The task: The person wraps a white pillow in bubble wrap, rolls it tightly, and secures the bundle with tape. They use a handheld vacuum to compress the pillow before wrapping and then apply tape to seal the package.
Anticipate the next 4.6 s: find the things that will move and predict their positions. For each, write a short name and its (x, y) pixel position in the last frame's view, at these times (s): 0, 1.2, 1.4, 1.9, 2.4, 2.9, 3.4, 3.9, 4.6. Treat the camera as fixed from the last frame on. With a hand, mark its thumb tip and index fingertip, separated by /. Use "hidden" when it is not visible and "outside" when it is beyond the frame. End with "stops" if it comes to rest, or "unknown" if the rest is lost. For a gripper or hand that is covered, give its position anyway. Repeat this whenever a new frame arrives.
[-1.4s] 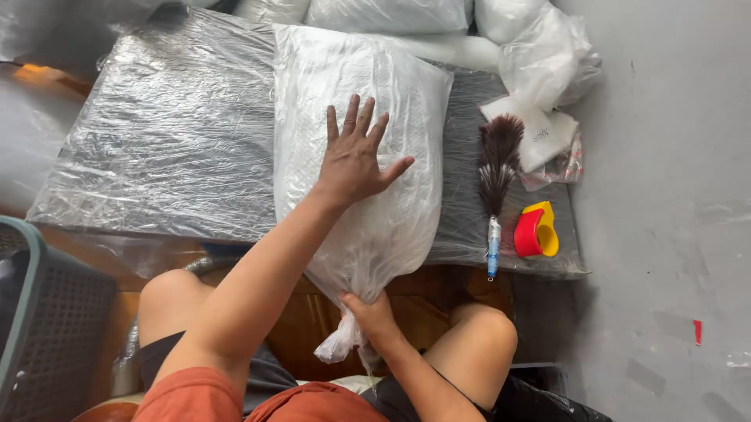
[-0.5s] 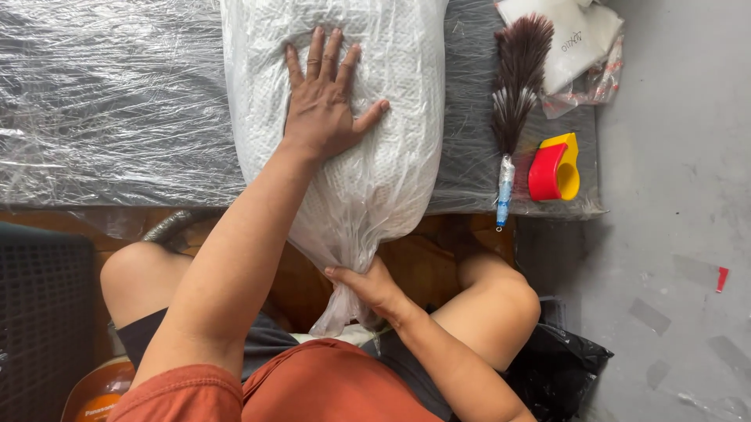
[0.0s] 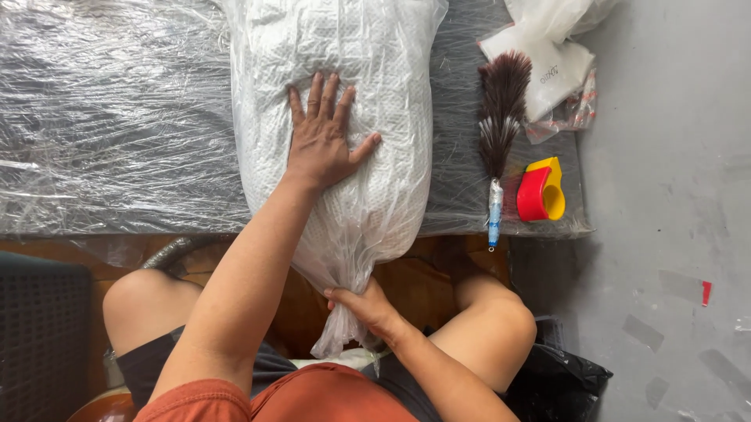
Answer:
left hand: (379, 137)/(353, 86) (380, 136)/(353, 91) (378, 138)/(352, 92) (377, 139)/(353, 93) (376, 140)/(351, 96) (375, 142)/(352, 97) (374, 142)/(351, 98) (375, 143)/(351, 98) (406, 93)/(377, 48)

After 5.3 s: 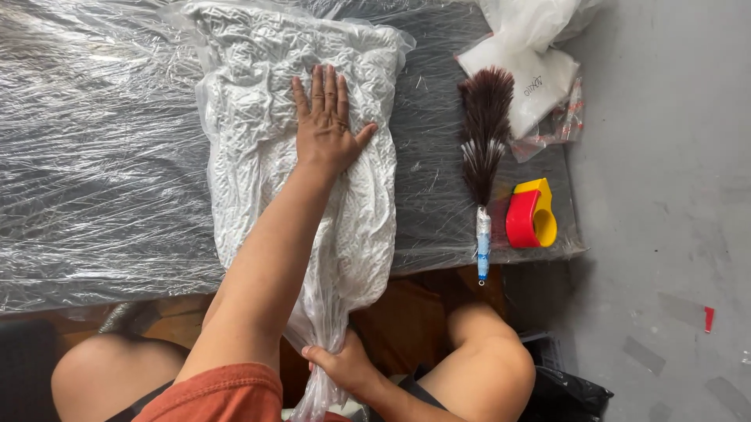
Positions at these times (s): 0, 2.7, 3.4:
left hand: (380, 125)/(344, 74) (368, 57)/(353, 49) (421, 98)/(390, 47)
right hand: (306, 349)/(311, 357) (302, 353)/(310, 348) (305, 347)/(313, 330)

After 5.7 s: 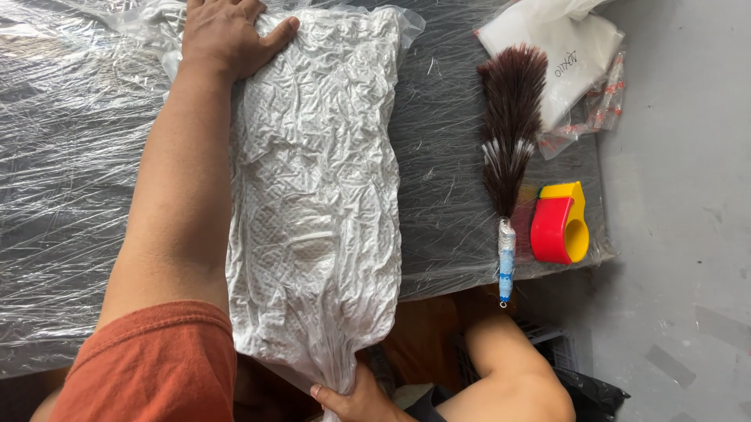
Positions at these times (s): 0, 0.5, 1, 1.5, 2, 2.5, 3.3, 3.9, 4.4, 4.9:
white pillow in clear plastic bag: (303, 182) (303, 179) (300, 167) (314, 229) (313, 225) (311, 217) (327, 228) (308, 221) (300, 212) (298, 204)
left hand: (296, 22)/(263, 12) outside/(283, 27) outside (371, 155)/(311, 105) (366, 175)/(303, 103) (358, 148)/(297, 112) (409, 172)/(339, 84) (400, 135)/(350, 72) (301, 146)/(238, 120) (339, 76)/(301, 73)
right hand: (312, 388)/(317, 370) (313, 386)/(322, 388) (319, 383)/(326, 380) (319, 391)/(325, 388) (319, 389)/(326, 384) (317, 392)/(326, 396) (317, 391)/(323, 390) (320, 390)/(326, 381) (320, 386)/(331, 385) (320, 390)/(327, 390)

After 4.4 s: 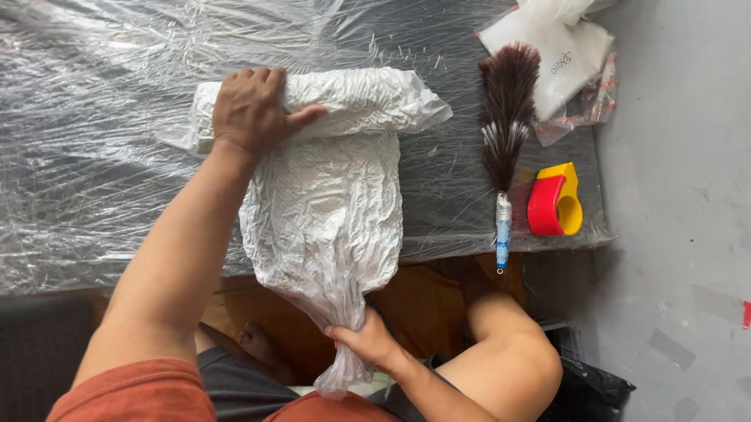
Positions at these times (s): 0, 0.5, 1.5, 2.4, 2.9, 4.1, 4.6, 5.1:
white pillow in clear plastic bag: (319, 170) (318, 167) (322, 199) (327, 223) (326, 234) stops
left hand: (323, 111)/(275, 91) (354, 43)/(326, 51) (380, 220)/(337, 152) (372, 234)/(361, 167) (382, 270)/(364, 215) (373, 259)/(364, 213) (385, 287)/(365, 230) (375, 264)/(365, 205)

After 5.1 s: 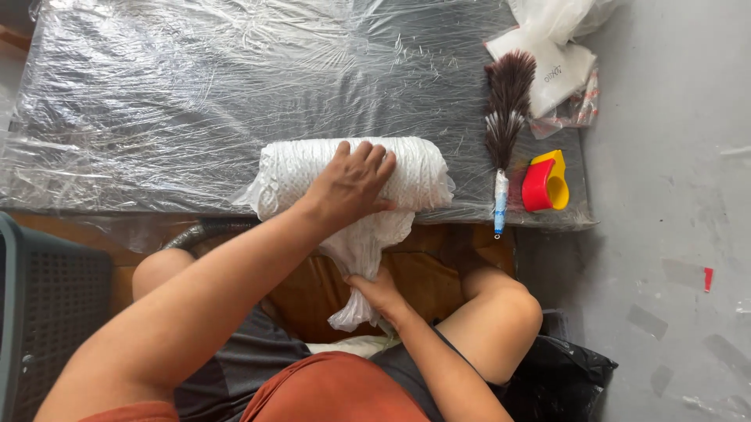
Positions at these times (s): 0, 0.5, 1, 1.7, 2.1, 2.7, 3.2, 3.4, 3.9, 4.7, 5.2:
white pillow in clear plastic bag: (352, 182) (356, 185) (353, 203) (356, 166) (356, 148) (354, 144) (352, 140) (353, 135) (353, 135) (354, 97) (344, 105)
grey vacuum hose with nozzle: (199, 231) (202, 228) (208, 224) (211, 227) hidden hidden hidden hidden hidden (291, 221) (219, 222)
left hand: (394, 209)/(391, 156) (395, 223)/(403, 142) (387, 241)/(409, 184) (384, 193)/(392, 140) (377, 145)/(379, 82) (377, 128)/(370, 71) (358, 135)/(374, 69) (358, 124)/(370, 67) (329, 131)/(331, 63) (332, 87)/(327, 11) (389, 164)/(354, 115)
right hand: (345, 279)/(351, 279) (345, 275)/(349, 280) (343, 259)/(347, 266) (350, 272)/(355, 273) (347, 268)/(354, 270) (347, 270)/(354, 276) (348, 269)/(355, 274) (346, 270)/(353, 275) (348, 269)/(353, 271) (342, 228)/(346, 225) (334, 230)/(342, 236)

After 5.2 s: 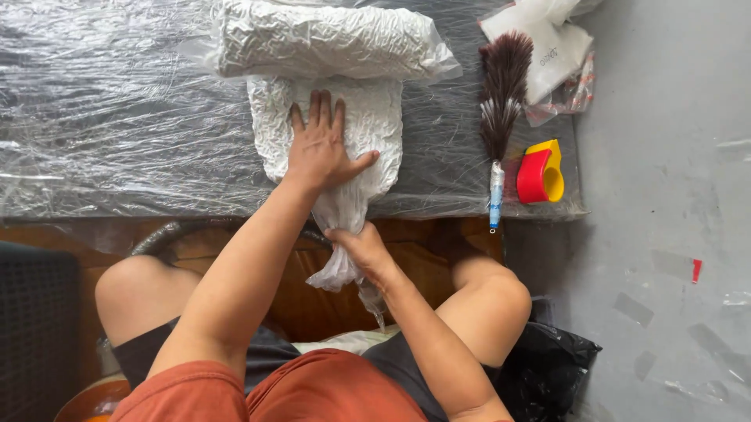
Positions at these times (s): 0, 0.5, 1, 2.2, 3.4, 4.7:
grey vacuum hose with nozzle: (194, 226) (217, 222) (241, 229) (275, 282) (250, 300) (174, 247)
left hand: (381, 160)/(341, 104) (378, 149)/(344, 108) (307, 263)/(337, 260) (319, 293)/(327, 296) (259, 339)/(278, 325) (306, 221)/(306, 220)
right hand: (322, 231)/(331, 237) (323, 232)/(331, 239) (306, 224)/(316, 232) (310, 181)/(297, 190) (317, 211)/(329, 195) (355, 203)/(355, 213)

